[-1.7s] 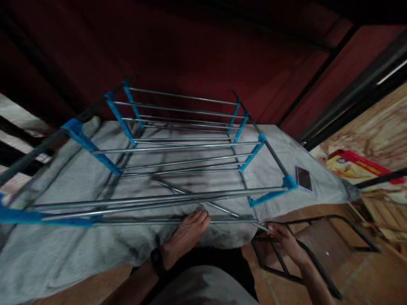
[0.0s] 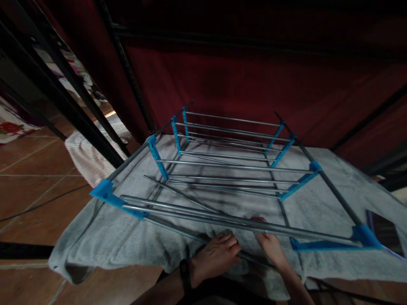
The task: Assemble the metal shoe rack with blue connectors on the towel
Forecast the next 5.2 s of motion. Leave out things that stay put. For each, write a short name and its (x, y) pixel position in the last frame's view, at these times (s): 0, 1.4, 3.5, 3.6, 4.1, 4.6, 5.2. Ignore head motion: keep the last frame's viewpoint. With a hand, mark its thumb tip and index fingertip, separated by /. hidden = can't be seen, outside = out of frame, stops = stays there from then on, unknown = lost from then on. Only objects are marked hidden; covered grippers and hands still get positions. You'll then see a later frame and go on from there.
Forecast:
metal shoe rack with blue connectors: (229, 175) (229, 175) (201, 151) (201, 151) (200, 151) (203, 154) (204, 154)
metal rod: (203, 207) (178, 191) stops
left hand: (238, 261)/(238, 254) (185, 217)/(194, 208) unknown
right hand: (255, 227)/(250, 226) (236, 200)/(228, 192) (188, 157)/(181, 150) (188, 157)/(181, 150) (187, 156)/(181, 151) (188, 179)/(184, 174) (188, 175)/(186, 174)

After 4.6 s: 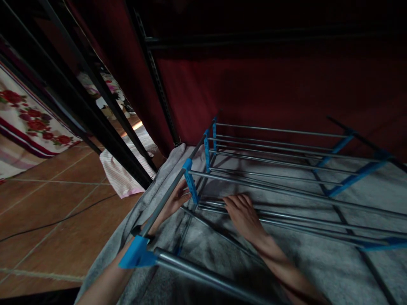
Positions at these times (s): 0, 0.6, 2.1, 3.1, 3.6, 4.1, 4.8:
left hand: (196, 194)/(197, 181) (200, 194)/(204, 186) (199, 190)/(199, 183) stops
right hand: (229, 210)/(223, 202) (227, 204)/(224, 202) (228, 202)/(221, 193) (231, 199)/(222, 190) (229, 198)/(222, 189) (227, 196)/(221, 189) (236, 215)/(227, 212)

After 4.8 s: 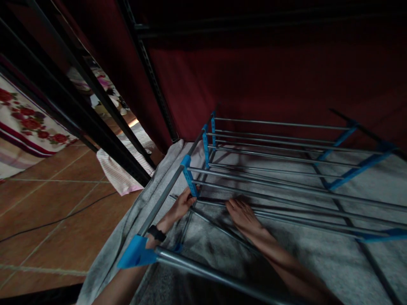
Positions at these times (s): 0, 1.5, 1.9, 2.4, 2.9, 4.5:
metal shoe rack with blue connectors: (262, 184) (261, 182) (261, 183) (263, 185) (263, 183) (265, 192)
left hand: (198, 198)/(199, 190) (198, 193)/(198, 191) (199, 192)/(199, 189) (197, 201)/(198, 191) (200, 202)/(200, 198) (198, 207)/(200, 206)
right hand: (234, 210)/(226, 207) (228, 202)/(222, 195) (228, 202)/(222, 196) (228, 212)/(217, 200) (223, 207)/(219, 202) (226, 213)/(218, 205)

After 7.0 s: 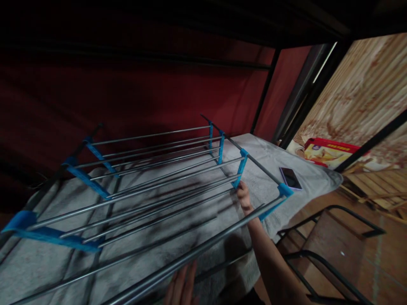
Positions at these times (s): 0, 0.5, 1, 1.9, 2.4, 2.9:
right hand: (238, 189)/(234, 181) (237, 190)/(233, 185) (235, 189)/(232, 185) (233, 195)/(230, 188) stops

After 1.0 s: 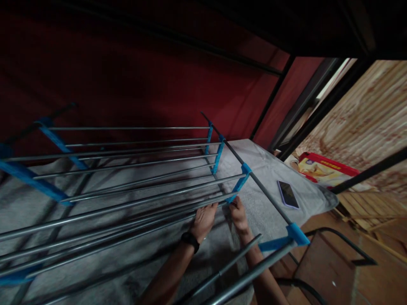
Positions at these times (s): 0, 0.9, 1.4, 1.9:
left hand: (214, 209)/(219, 205) (213, 210)/(222, 200) (217, 209)/(226, 200) (217, 209)/(225, 202)
right hand: (230, 203)/(227, 198) (227, 210)/(225, 201) stops

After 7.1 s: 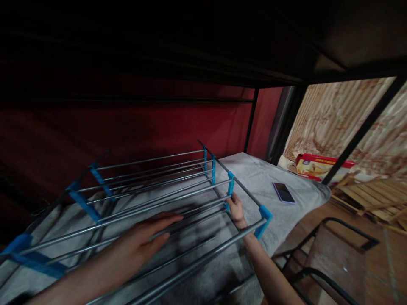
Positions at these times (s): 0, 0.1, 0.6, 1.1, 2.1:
metal shoe rack with blue connectors: (162, 203) (164, 202) (167, 203) stops
left hand: (167, 232)/(180, 219) (191, 223)/(203, 211) (230, 195)/(229, 195) stops

